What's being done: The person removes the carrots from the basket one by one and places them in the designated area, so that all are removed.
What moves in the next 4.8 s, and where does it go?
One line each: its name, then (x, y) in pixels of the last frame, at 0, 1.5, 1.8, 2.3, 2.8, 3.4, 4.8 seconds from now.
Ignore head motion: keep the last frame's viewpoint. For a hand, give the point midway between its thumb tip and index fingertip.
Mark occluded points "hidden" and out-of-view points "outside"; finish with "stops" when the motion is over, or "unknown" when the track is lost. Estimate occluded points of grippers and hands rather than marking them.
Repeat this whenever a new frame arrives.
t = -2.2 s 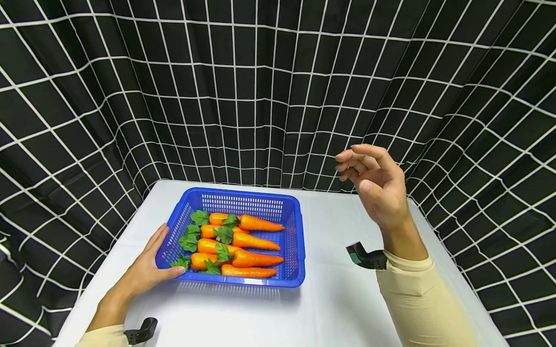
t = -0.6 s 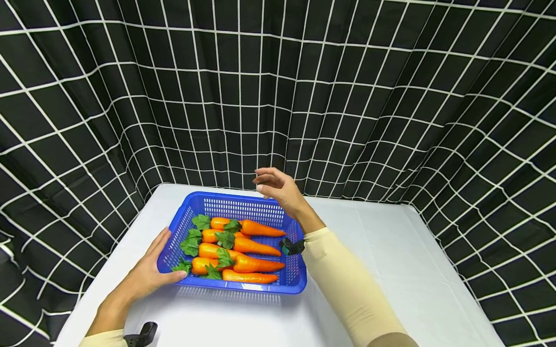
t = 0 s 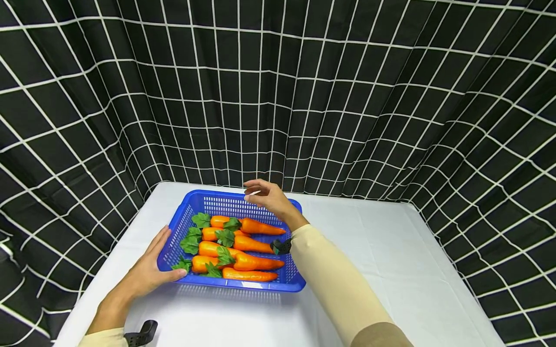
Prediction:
orange carrot with green leaves: (258, 227) (249, 226) (249, 227) (256, 231) (254, 231) (252, 217) (269, 206)
right hand: (250, 192) (247, 224) (249, 226) (251, 227) (247, 220) (248, 203) (273, 188)

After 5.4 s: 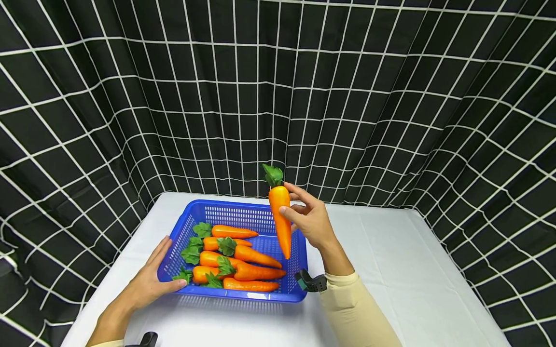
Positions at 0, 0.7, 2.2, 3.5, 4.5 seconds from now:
orange carrot with green leaves: (281, 216) (300, 218) (322, 221) (320, 232) (318, 242)
right hand: (288, 197) (308, 199) (331, 203) (328, 218) (324, 230)

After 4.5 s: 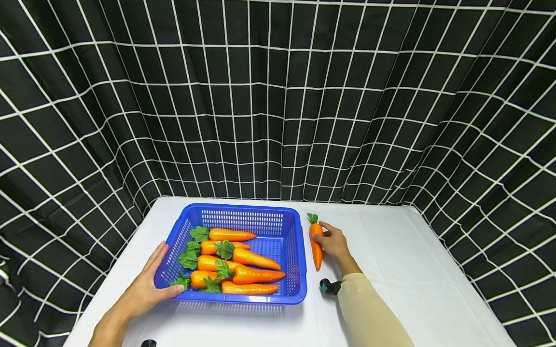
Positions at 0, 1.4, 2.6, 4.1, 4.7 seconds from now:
right hand: (322, 230) (330, 231) (337, 226) (330, 169) (284, 180)

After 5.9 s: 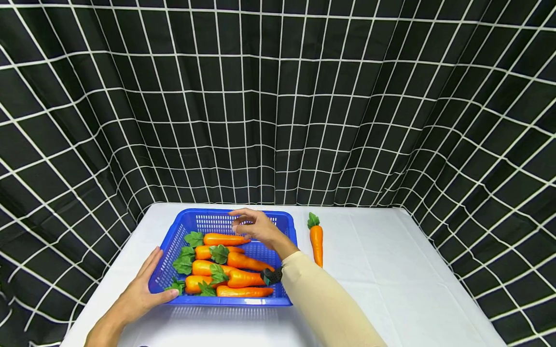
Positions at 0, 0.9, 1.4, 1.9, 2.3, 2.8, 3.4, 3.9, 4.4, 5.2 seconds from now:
orange carrot with green leaves: (248, 263) (248, 263) (247, 263) (247, 265) (246, 266) (245, 265) (241, 253) (245, 245) (248, 237) (266, 223)
right hand: (236, 223) (234, 252) (237, 259) (239, 260) (241, 262) (237, 259) (233, 241) (240, 228) (245, 219) (267, 202)

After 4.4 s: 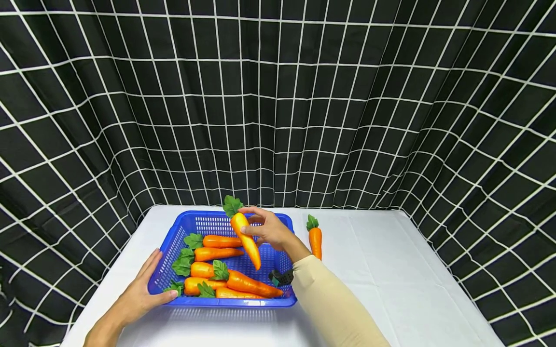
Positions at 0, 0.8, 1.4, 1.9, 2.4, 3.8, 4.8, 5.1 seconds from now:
orange carrot with green leaves: (247, 238) (264, 224) (285, 224) (298, 223) (313, 226) (335, 225) (341, 231) (340, 232)
right hand: (244, 220) (266, 203) (289, 202) (304, 202) (320, 201) (342, 206) (346, 215) (346, 217)

